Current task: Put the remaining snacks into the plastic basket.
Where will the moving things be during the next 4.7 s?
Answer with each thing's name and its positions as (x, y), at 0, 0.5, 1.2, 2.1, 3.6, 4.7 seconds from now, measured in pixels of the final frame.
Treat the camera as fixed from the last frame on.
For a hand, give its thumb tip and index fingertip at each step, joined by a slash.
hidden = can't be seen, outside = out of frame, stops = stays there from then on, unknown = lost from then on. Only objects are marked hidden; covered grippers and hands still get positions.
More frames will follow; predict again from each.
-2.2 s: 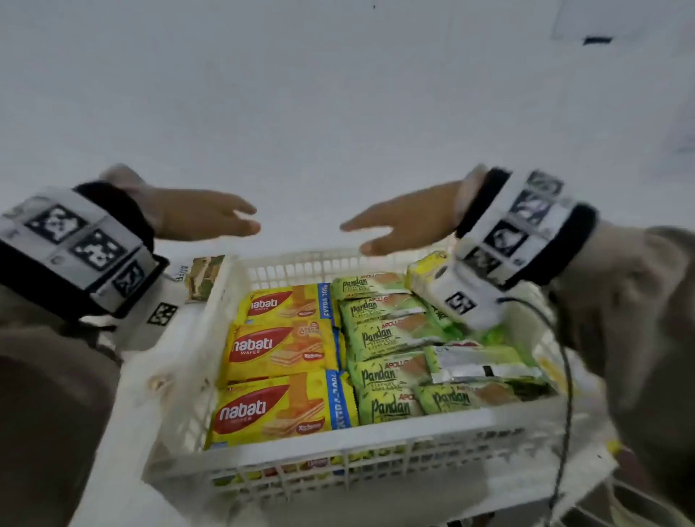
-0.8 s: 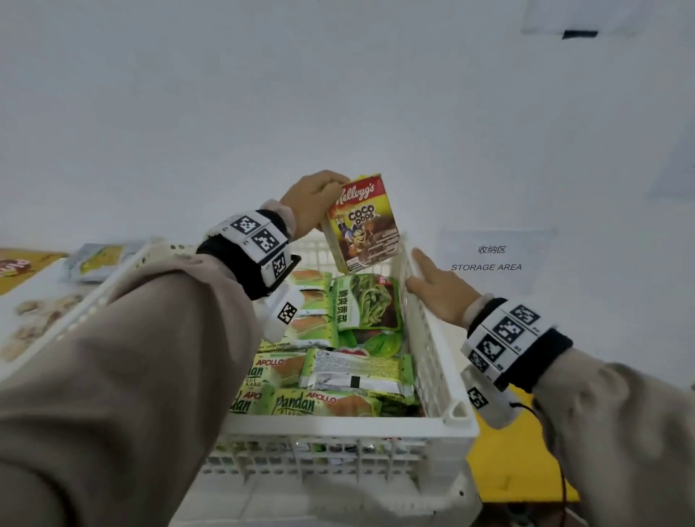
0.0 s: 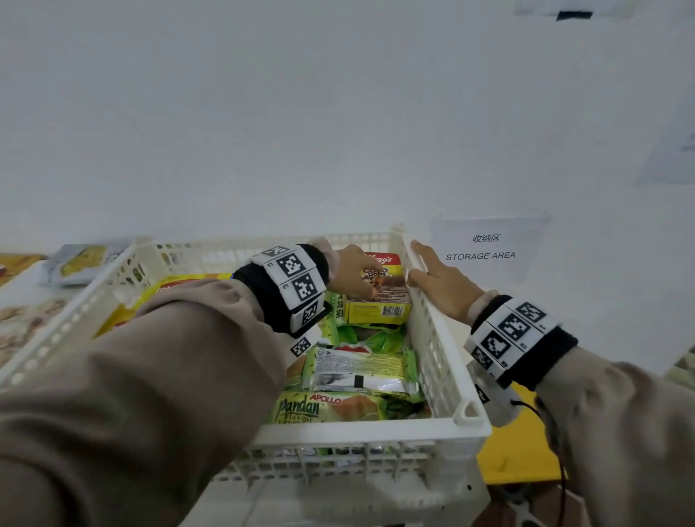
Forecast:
green Pandan cake packet: (362, 371) (368, 373) (290, 333) (329, 348) (409, 370) (397, 389)
green Pandan cake packet: (329, 407) (329, 407) (329, 407) (329, 407) (347, 363) (349, 387)
left hand: (379, 292)/(384, 272) (360, 378)/(383, 342) (269, 358)/(287, 322) (337, 314)/(356, 323) (349, 356)/(340, 340) (391, 364)/(412, 342)

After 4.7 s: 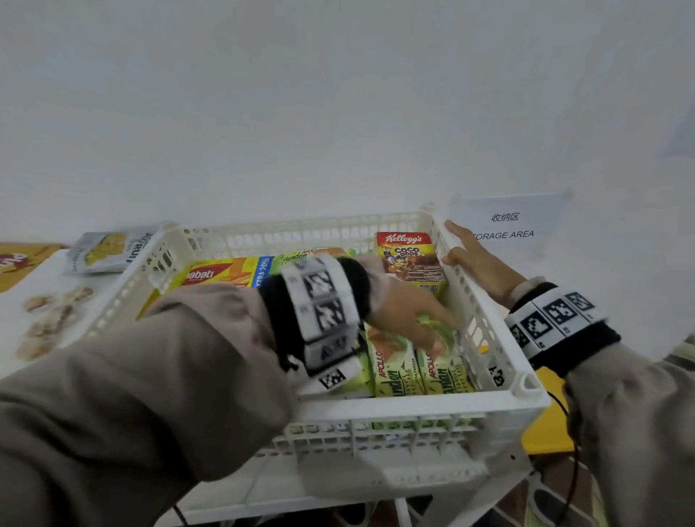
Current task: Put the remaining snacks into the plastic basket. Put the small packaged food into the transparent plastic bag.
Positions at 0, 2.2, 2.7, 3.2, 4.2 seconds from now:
bunch of small wrapped cookies: (52, 321) (52, 321) (52, 321) (52, 321) outside

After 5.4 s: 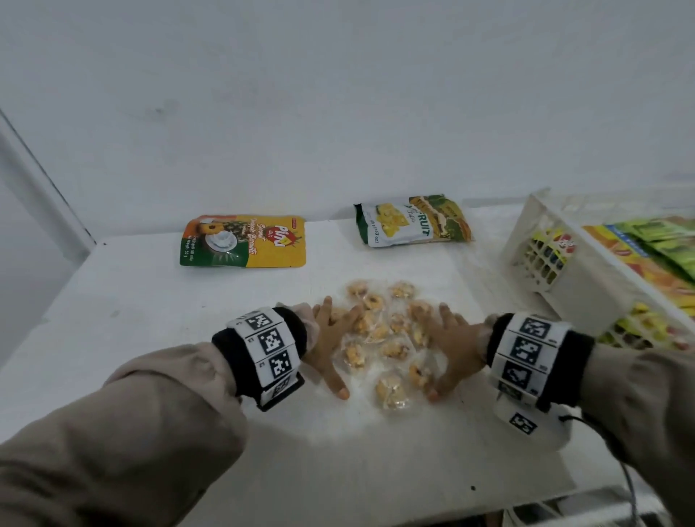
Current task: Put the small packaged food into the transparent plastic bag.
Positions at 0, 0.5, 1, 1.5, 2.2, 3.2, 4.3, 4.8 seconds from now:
jackfruit chips pouch: (413, 221) (413, 221) (413, 221) (405, 220) (402, 224) (285, 205) (165, 331) (135, 342)
bunch of small wrapped cookies: (384, 331) (379, 311) (376, 301) (386, 301) (373, 306) stops
left hand: (346, 391)/(357, 303) (360, 371)/(363, 277) (380, 370)/(356, 310) (360, 355)/(376, 279) (340, 342)/(335, 278) (317, 314)/(271, 202) (156, 404)/(198, 333) (123, 354)/(78, 404)
right hand: (426, 392)/(417, 304) (401, 365)/(390, 271) (380, 353)/(362, 298) (416, 225)/(442, 202) (444, 237)/(460, 235) (320, 204)/(325, 210) (190, 349)/(190, 353) (162, 340)/(175, 365)

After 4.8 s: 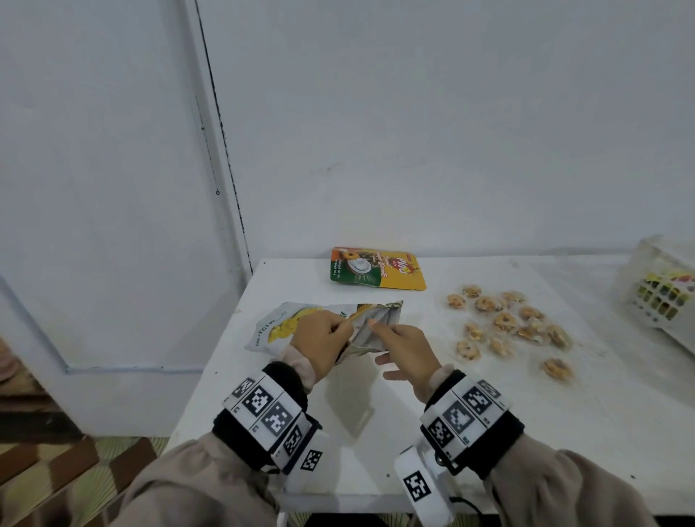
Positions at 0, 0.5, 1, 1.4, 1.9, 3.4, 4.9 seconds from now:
jackfruit chips pouch: (320, 327) (327, 306) (344, 278) (330, 261) (338, 288) (338, 304) (325, 312)
transparent plastic bag: hidden (374, 328) (411, 298) (391, 332) (381, 343) (454, 315) (505, 297)
left hand: (344, 323)/(335, 346) (333, 316)/(329, 332) (313, 296)/(312, 300) (303, 275)/(298, 277) (329, 294)/(321, 300) (349, 326)/(344, 336) (480, 280)/(500, 270)
right hand: (368, 318)/(371, 339) (392, 317)/(404, 322) (457, 294)/(465, 302) (422, 334)/(422, 339) (410, 330)/(414, 339) (467, 280)/(470, 275) (518, 269)/(512, 274)

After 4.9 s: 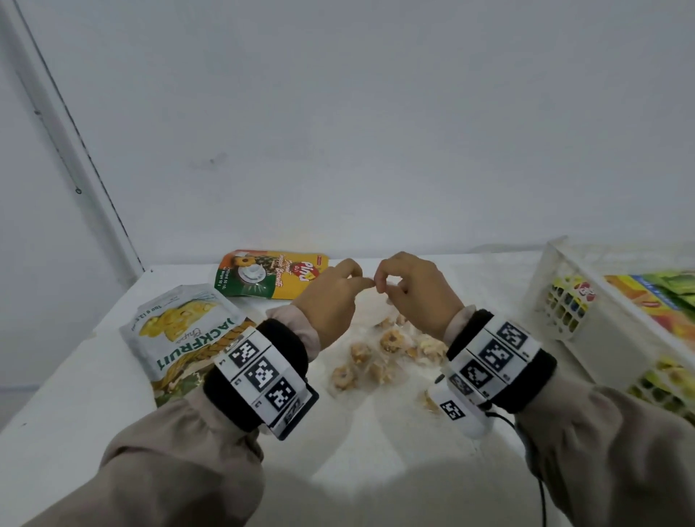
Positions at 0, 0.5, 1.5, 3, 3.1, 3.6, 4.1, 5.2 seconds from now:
transparent plastic bag: (372, 321) (367, 322) (331, 313) (337, 309) (337, 309) (336, 317) (335, 318) (331, 310)
bunch of small wrapped cookies: (389, 350) (389, 350) (378, 357) (383, 351) (384, 343) (383, 343) (382, 335) (387, 343)
left hand: (347, 299)/(375, 286) (346, 302)/(351, 293) (318, 291)/(320, 275) (319, 283)/(323, 270) (321, 285)/(325, 272) (321, 291)/(325, 278) (324, 291)/(327, 278) (312, 288)/(319, 270)
right hand: (389, 287)/(376, 294) (365, 304)/(355, 284) (342, 323)/(324, 328) (382, 356)/(371, 338) (381, 380)/(384, 355) (368, 356)/(374, 329) (329, 285)/(345, 258) (364, 338)/(358, 320)

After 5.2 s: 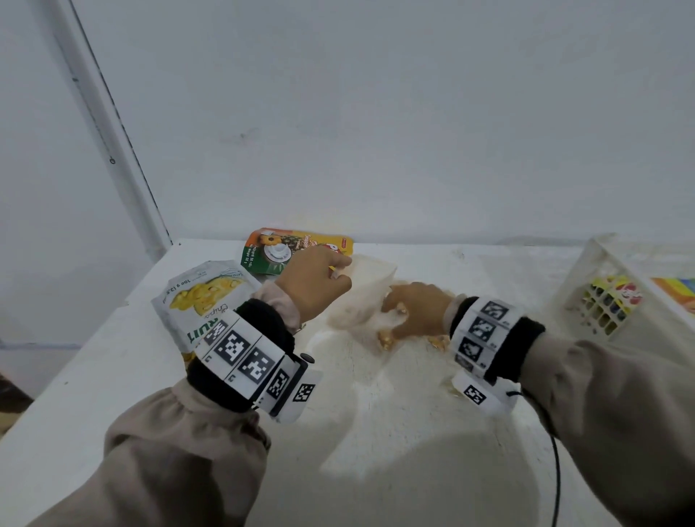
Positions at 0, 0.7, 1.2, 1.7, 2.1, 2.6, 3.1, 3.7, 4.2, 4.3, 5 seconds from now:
transparent plastic bag: (361, 296) (358, 295) (359, 296) (367, 304) (370, 303) (371, 312) (381, 299) (380, 290) (392, 283) (393, 279) (390, 286)
bunch of small wrapped cookies: (413, 331) (425, 322) (422, 320) (458, 321) stops
handful of wrapped cookies: hidden hidden (412, 313) (390, 241) (367, 314) (372, 317) (388, 320) (386, 318) (395, 301) (395, 299) (388, 297)
left hand: (343, 272)/(350, 254) (342, 272)/(348, 254) (345, 273)/(353, 256) (355, 272)/(362, 258) (360, 274)/(365, 259) (360, 274)/(370, 260) (399, 282)/(375, 235) (408, 311)/(382, 299) (410, 329)/(402, 274) (412, 325)/(395, 260) (418, 309)/(392, 305)
right hand: (390, 326)/(384, 307) (416, 323)/(397, 309) (417, 339)/(413, 319) (375, 248)/(402, 241) (397, 237)/(399, 227) (379, 281)/(368, 278) (391, 276)/(392, 285) (390, 256)/(395, 256) (390, 256)/(398, 246) (391, 250)/(401, 245) (390, 270)/(395, 249)

